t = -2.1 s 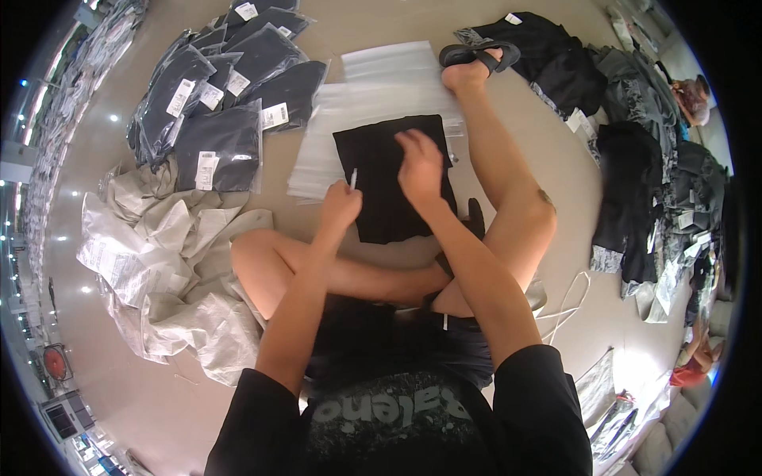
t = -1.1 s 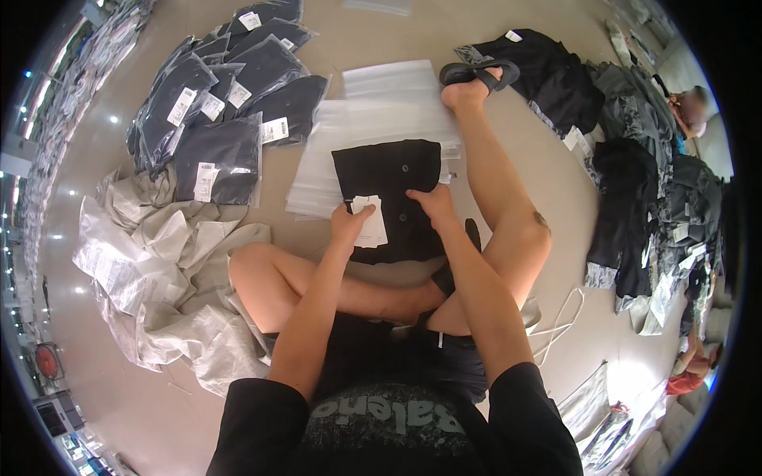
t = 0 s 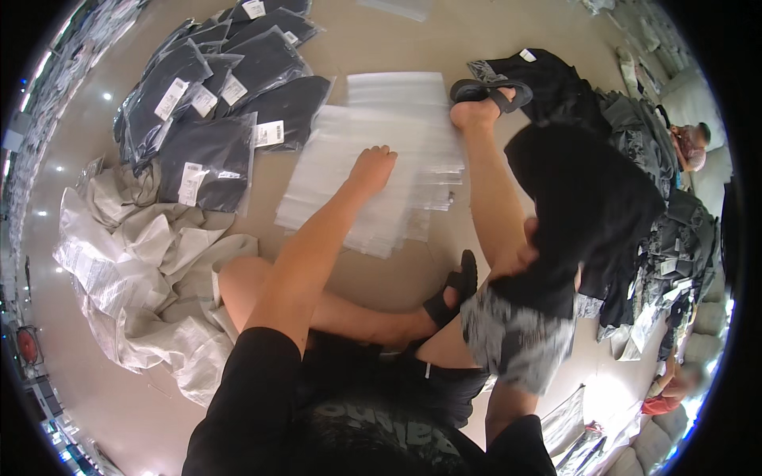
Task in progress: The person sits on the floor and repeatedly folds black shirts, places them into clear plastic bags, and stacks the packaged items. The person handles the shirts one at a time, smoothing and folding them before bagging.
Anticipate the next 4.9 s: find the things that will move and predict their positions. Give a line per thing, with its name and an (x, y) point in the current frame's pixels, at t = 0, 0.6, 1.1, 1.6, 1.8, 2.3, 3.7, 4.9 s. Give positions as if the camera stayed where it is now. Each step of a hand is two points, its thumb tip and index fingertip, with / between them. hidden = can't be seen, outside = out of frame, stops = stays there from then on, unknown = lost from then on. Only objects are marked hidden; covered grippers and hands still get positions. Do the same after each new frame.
black buttoned shirt with patterned cuffs: (571, 220) (378, 320) (389, 300) (387, 313) (390, 314) (394, 320) (376, 319) (327, 280)
clear plastic bag: (363, 178) (363, 176) (353, 193) (354, 215) (356, 216) (355, 224) (351, 228) (342, 211)
left hand: (385, 165)/(386, 166) (353, 202)/(355, 193) (350, 255)/(342, 248) (357, 274)/(356, 270) (359, 283)/(349, 280) (359, 296)/(342, 290) (299, 262)/(299, 256) (248, 205)/(259, 191)
right hand: (542, 237)/(537, 217) (414, 314)/(374, 294) (419, 279)/(378, 275) (420, 299)/(383, 291) (421, 294)/(385, 288) (427, 306)/(393, 294) (418, 310)/(380, 294) (350, 312)/(342, 290)

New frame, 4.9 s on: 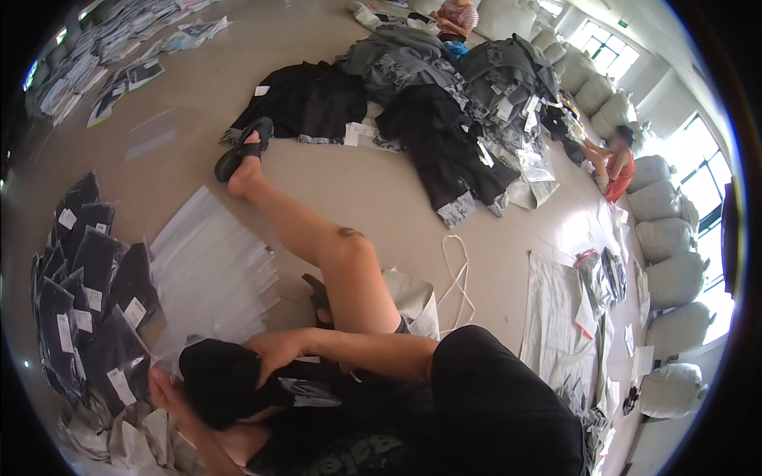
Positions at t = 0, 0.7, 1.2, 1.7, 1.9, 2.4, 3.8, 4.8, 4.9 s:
black buttoned shirt with patterned cuffs: (229, 378) (215, 327) (218, 299) (222, 293) (198, 286) (218, 291) (217, 289) (224, 283) (226, 280)
clear plastic bag: (208, 327) (205, 305) (207, 298) (223, 299) (206, 294) (220, 294) (220, 292) (224, 283) (224, 281)
left hand: (153, 370)/(153, 356) (246, 370)/(255, 356) (230, 379)/(215, 366) (257, 369)/(244, 361) (251, 355)/(241, 351) (262, 354)/(252, 351) (247, 348)/(234, 341) (231, 325)/(224, 329) (228, 326)/(228, 330)
right hand: (261, 387)/(246, 377) (237, 351)/(240, 343) (230, 317)/(244, 301) (226, 305)/(237, 281) (199, 302)/(212, 256) (244, 340)/(224, 324) (233, 311)/(220, 301) (230, 299)/(232, 297) (235, 294)/(234, 297)

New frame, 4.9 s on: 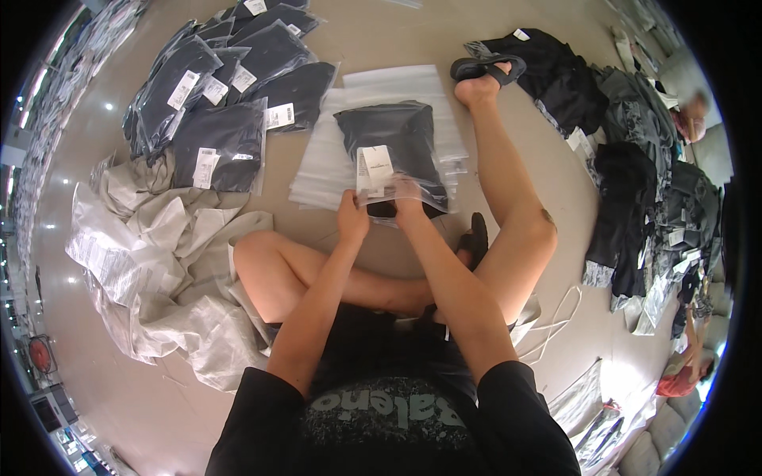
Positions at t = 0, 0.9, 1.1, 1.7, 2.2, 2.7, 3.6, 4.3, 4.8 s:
black buttoned shirt with patterned cuffs: (393, 155) (389, 158) (391, 159) (382, 146) (381, 147) (381, 154) (363, 166) (174, 54) (174, 92)
clear plastic bag: (393, 155) (389, 158) (391, 161) (382, 150) (378, 149) (381, 158) (363, 166) (174, 54) (174, 92)
left hand: (364, 193)/(359, 195) (363, 196)/(366, 198) (357, 202)/(351, 191) (349, 196)/(351, 190) (411, 228)/(414, 224) (347, 218)/(345, 209) (302, 171)/(311, 163) (140, 76)/(154, 71) (230, 171)/(237, 170)
right hand: (392, 172)/(387, 174) (390, 169)/(381, 179) (393, 203)/(402, 203) (432, 213)/(431, 213) (420, 218)/(424, 205) (438, 213)/(439, 194) (397, 147)/(390, 149) (552, 135)/(550, 132) (571, 137)/(570, 139)

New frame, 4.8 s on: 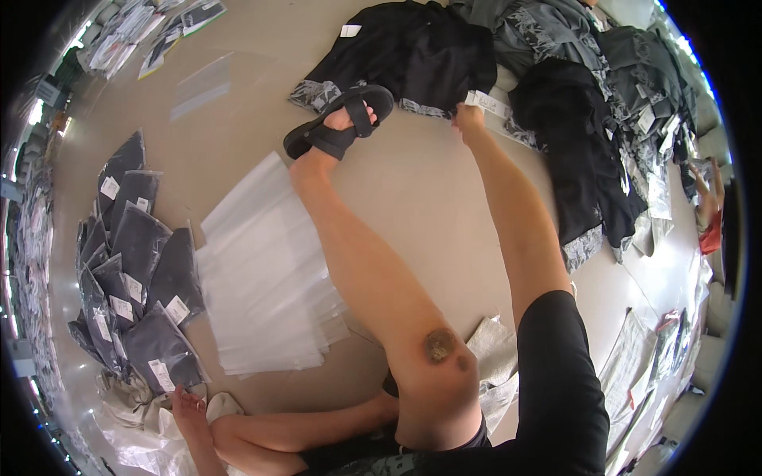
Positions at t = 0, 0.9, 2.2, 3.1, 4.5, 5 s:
black buttoned shirt with patterned cuffs: (407, 59) (173, 393) (184, 456) (234, 425) (278, 447) (278, 455)
left hand: (173, 393)/(178, 384) (137, 380)/(137, 356) (148, 462)/(132, 444) (239, 394)/(239, 382) (259, 425)/(252, 412) outside
right hand: (452, 107)/(454, 108) (221, 397)/(228, 344) (173, 369)/(168, 365) outside (230, 372)/(237, 363) (253, 255)/(260, 245)

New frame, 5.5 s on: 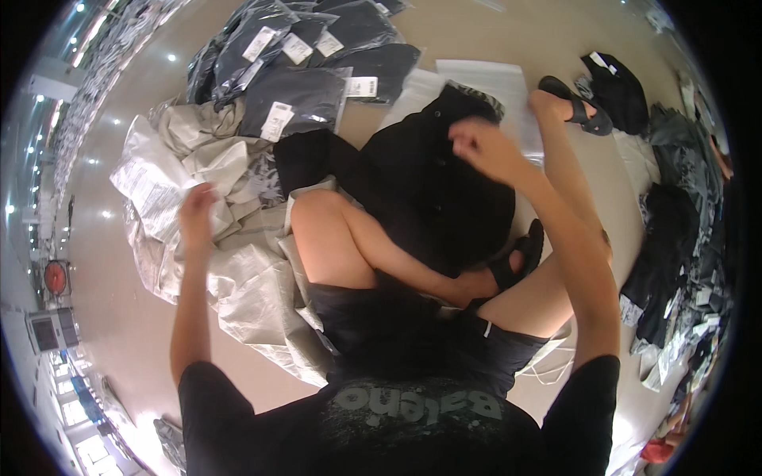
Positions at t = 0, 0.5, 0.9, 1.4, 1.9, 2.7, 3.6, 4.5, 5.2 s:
black buttoned shirt with patterned cuffs: (429, 184) (429, 184) (432, 164) (429, 168) (402, 109) (478, 60) (552, 50) (470, 117) (475, 132)
left hand: (211, 198)/(211, 187) (264, 192)/(256, 193) (362, 233)/(376, 185) (380, 181)/(367, 173) (266, 75)/(251, 82) outside unknown
right hand: (460, 150)/(459, 136) (429, 256)/(428, 232) (387, 231)/(373, 212) (456, 207)/(465, 188) (538, 50)/(525, 38) (642, 35)/(635, 27) unknown

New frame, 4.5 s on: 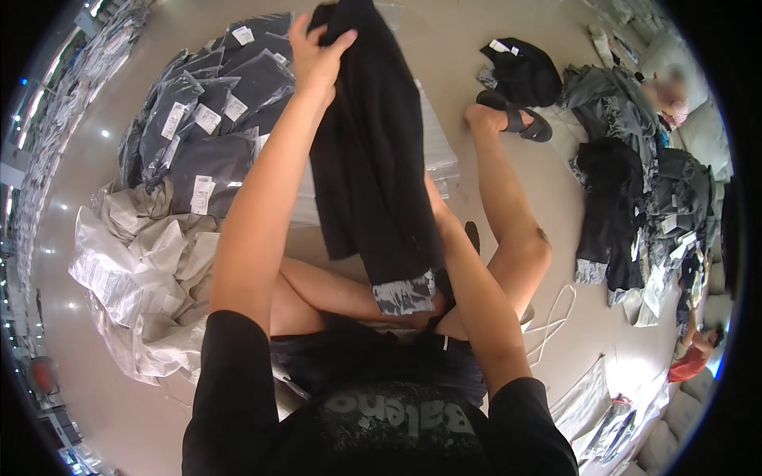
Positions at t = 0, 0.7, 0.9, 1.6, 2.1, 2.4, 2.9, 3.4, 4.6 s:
black buttoned shirt with patterned cuffs: (371, 149) (383, 160) (383, 160) (386, 163) (383, 157) (383, 157) (384, 153) (397, 208) (397, 216)
left hand: (362, 36)/(327, 26) (387, 252)/(368, 237) (389, 246)/(387, 234) (343, 242)/(350, 237) (345, 220)/(335, 205) (384, 176)/(383, 162) (404, 186)/(404, 170) (366, 211)/(369, 194) (350, 248)/(339, 238)
right hand: (417, 153)/(407, 151) (391, 200)/(400, 181) (390, 214)/(399, 201) (387, 226)/(391, 199) (378, 236)/(389, 205) (400, 156)/(403, 148) (383, 92)/(386, 92) (457, 215)/(441, 214) (361, 234)/(360, 207)

